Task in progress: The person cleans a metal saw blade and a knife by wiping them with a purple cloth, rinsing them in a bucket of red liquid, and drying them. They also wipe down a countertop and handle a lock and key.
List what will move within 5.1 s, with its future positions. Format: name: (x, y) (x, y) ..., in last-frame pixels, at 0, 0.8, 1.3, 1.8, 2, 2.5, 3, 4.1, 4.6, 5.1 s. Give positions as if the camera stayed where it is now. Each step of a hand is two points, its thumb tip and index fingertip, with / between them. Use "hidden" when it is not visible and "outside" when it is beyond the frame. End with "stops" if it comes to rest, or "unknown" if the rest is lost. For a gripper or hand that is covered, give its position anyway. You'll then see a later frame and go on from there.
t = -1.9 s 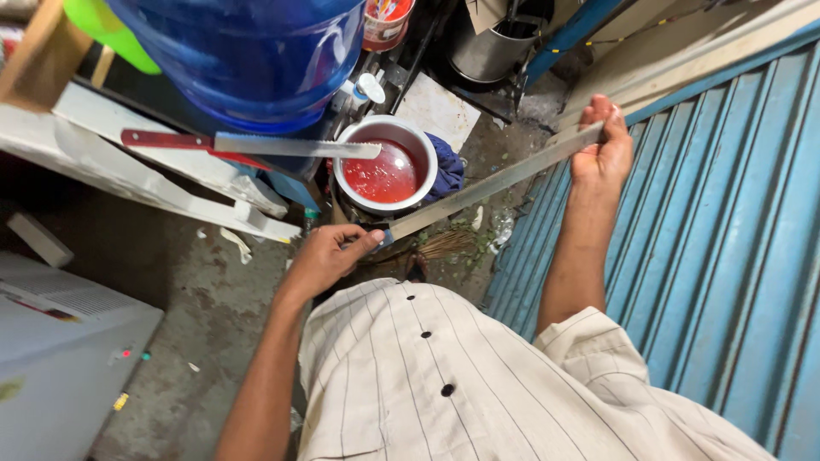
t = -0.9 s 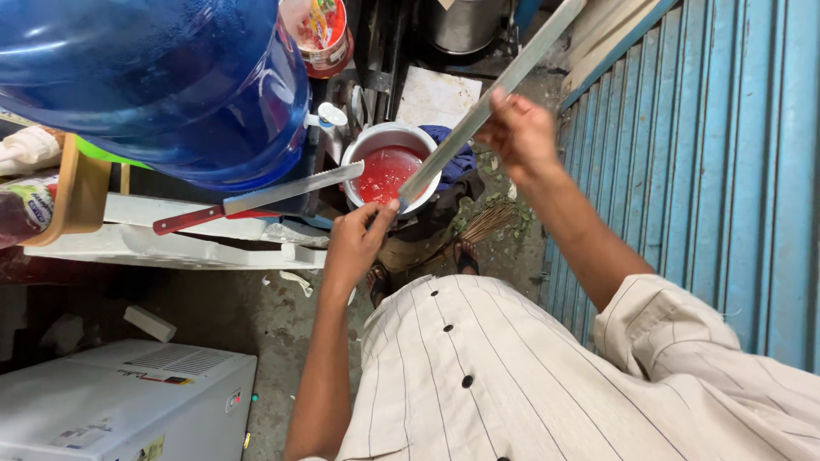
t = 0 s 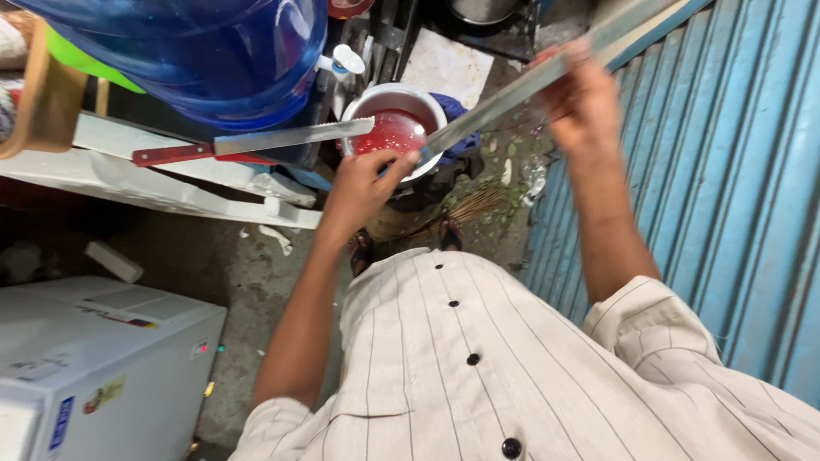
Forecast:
long blue-handled knife: (506, 100) (494, 124) (454, 118) (447, 132) (426, 137) (424, 149) (427, 146) (448, 134) (467, 126) (466, 126)
left hand: (414, 156)/(406, 167) (392, 180)/(387, 189) (394, 168)/(389, 181) (374, 190)/(370, 198) (359, 194)/(355, 205) (329, 223)/(331, 234) (327, 218)/(323, 226) (370, 201)/(365, 205) (370, 197)/(367, 198) (402, 175)/(396, 184)
right hand: (580, 46)/(560, 57) (626, 22)/(603, 38) (429, 135)/(431, 146) (496, 75)/(493, 91) (424, 126)/(428, 137) outside (598, 23)/(594, 18) (460, 116)/(462, 131) outside/(608, 12) (447, 127)/(449, 147)

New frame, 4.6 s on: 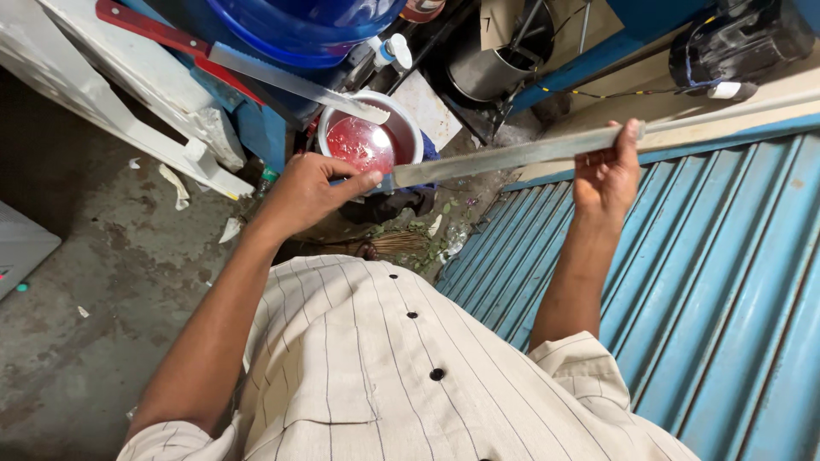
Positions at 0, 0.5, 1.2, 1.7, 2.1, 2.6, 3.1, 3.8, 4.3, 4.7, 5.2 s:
long blue-handled knife: (480, 161) (473, 165) (461, 142) (461, 142) (451, 154) (449, 162) (434, 143) (302, 144) (314, 148) (315, 103) (311, 77)
red-handled serrated knife: (246, 65) (246, 65) (246, 65) (246, 65) (246, 65) (246, 65) (246, 65) (246, 65) (316, 112) (480, 217) (489, 187)
left hand: (378, 180)/(364, 181) (408, 175)/(391, 182) (385, 161)/(369, 173) (377, 163)/(365, 182) (375, 168)/(360, 171) (368, 169)/(358, 169) (345, 166)/(334, 171) (130, 200)/(139, 197) (135, 170)/(142, 170) (202, 107)/(201, 129) (211, 57)/(193, 48)
right hand: (628, 127)/(607, 132) (457, 155)/(447, 173) (458, 148)/(449, 158) (543, 120)/(534, 134) (489, 137)/(479, 151) (583, 134)/(573, 136) (401, 131)/(402, 146) (407, 102)/(376, 111) (418, 116)/(409, 114) (542, 189)/(533, 193) (546, 173)/(538, 172)

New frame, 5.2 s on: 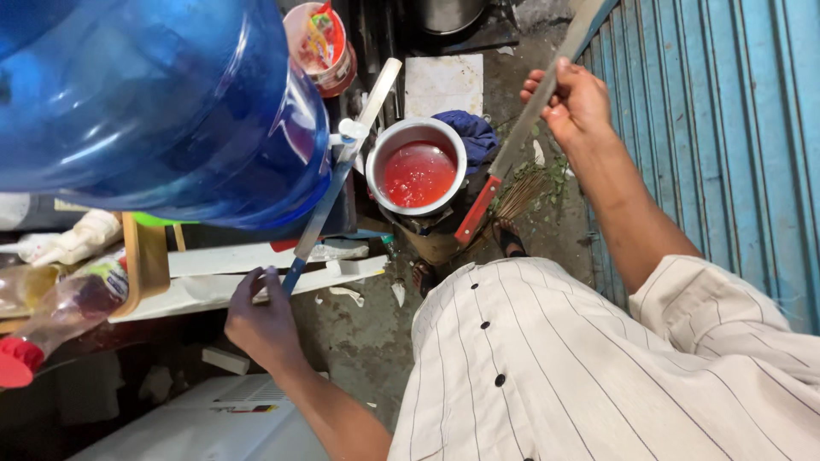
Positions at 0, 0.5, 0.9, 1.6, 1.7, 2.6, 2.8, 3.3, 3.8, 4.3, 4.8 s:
red-handled serrated knife: (523, 128) (481, 137) (479, 139) (475, 146) (461, 149) (441, 147) (447, 176) (415, 171) (399, 213) (421, 195) (393, 211)
left hand: (271, 266)/(261, 268) (463, 206)/(462, 225) (453, 201)/(453, 231) (443, 214)/(439, 238) (431, 223)/(425, 249) (414, 225)/(417, 247) (410, 254)/(414, 269) (365, 256)/(407, 270) (355, 265)/(381, 293) (371, 245)/(386, 272) (337, 280)/(354, 298)
right hand: (564, 62)/(557, 66) (504, 78)/(495, 90) (470, 144)/(468, 153) (537, 39)/(527, 56) (553, 15)/(537, 39) (449, 112)/(448, 120) (514, 40)/(505, 54) (399, 202)/(404, 208) (428, 145)/(430, 155) (433, 180)/(434, 187) (465, 73)/(458, 91)

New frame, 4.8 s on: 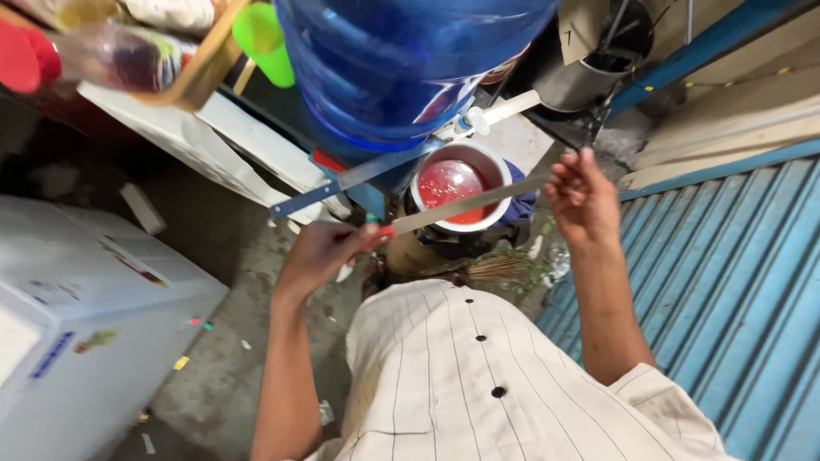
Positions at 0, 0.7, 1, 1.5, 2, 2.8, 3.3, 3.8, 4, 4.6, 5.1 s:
red-handled serrated knife: (451, 209) (391, 185) (378, 186) (378, 186) (390, 179) hidden hidden hidden hidden hidden (378, 187)
left hand: (371, 228)/(364, 253) (341, 222)/(349, 253) (321, 234)/(334, 265) (339, 217)/(352, 248) (381, 213)/(354, 210) (505, 133)/(512, 121) (516, 130)/(528, 113) (519, 128)/(530, 113) (519, 129)/(529, 113) (519, 131)/(529, 114) (505, 169)/(499, 163)
right hand: (591, 152)/(572, 160) (497, 109)/(472, 108) (498, 115)/(479, 118) (494, 143)/(485, 151) (485, 159)/(478, 163) (444, 144)/(438, 148) (442, 131)/(440, 134) (443, 133)/(441, 136) (443, 132)/(440, 135) (446, 132)/(442, 134) (467, 143)/(462, 148)

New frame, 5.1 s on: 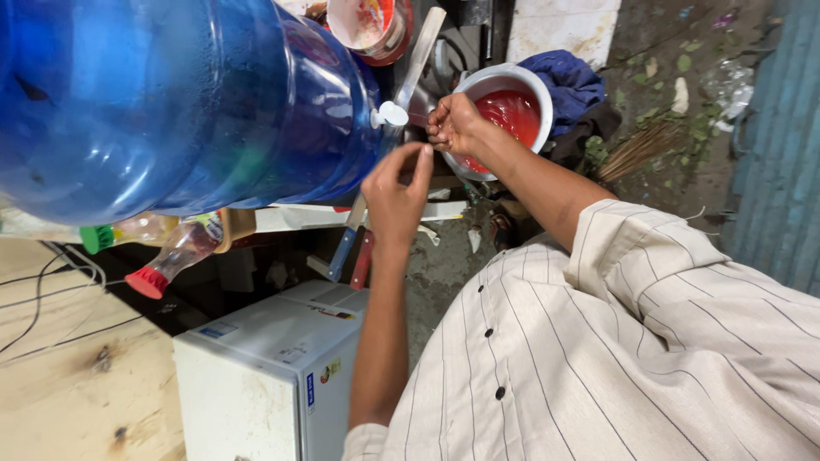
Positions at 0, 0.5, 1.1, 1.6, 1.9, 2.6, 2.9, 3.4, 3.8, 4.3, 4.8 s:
left hand: (426, 154)/(421, 150) (454, 89)/(469, 90) (466, 89)/(500, 68) (457, 98)/(491, 81) (448, 98)/(477, 87) (444, 114)/(462, 100) (406, 132)/(389, 106) (397, 114)/(400, 80) (402, 109)/(405, 67) (429, 166)/(430, 161) (448, 104)/(475, 94)
right hand: (439, 109)/(436, 119) (433, 79)/(447, 106) (445, 117)/(456, 107) (433, 99)/(460, 99) (431, 123)/(457, 106) (477, 74)/(461, 102) (445, 108)/(430, 116) (426, 120)/(423, 128) (418, 113)/(411, 123) (438, 124)/(432, 133) (426, 151)/(436, 126)

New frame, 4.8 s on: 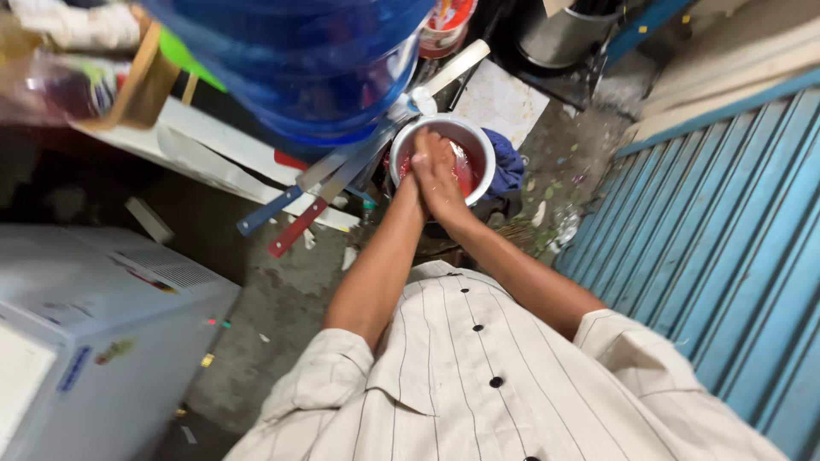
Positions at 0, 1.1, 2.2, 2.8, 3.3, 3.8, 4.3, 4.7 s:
long blue-handled knife: (364, 141) (364, 141) (364, 141) (364, 141) (373, 130) (437, 161) (399, 230) (317, 321)
red-handled serrated knife: (338, 182) (338, 182) (338, 182) (338, 182) (345, 177) (423, 199) (398, 280) (315, 388)
left hand: (435, 125)/(454, 131) (472, 131)/(469, 146) (441, 179)/(444, 178) (354, 197)/(362, 194) (314, 240)/(284, 202) (367, 279)/(353, 255) (385, 386)/(360, 371) outside
right hand: (424, 154)/(432, 137) (455, 155)/(448, 134) (469, 190)/(476, 186) (443, 141)/(448, 130) (432, 83)/(424, 88) (506, 127)/(502, 127) (452, 198)/(449, 189) (303, 338)/(300, 327)

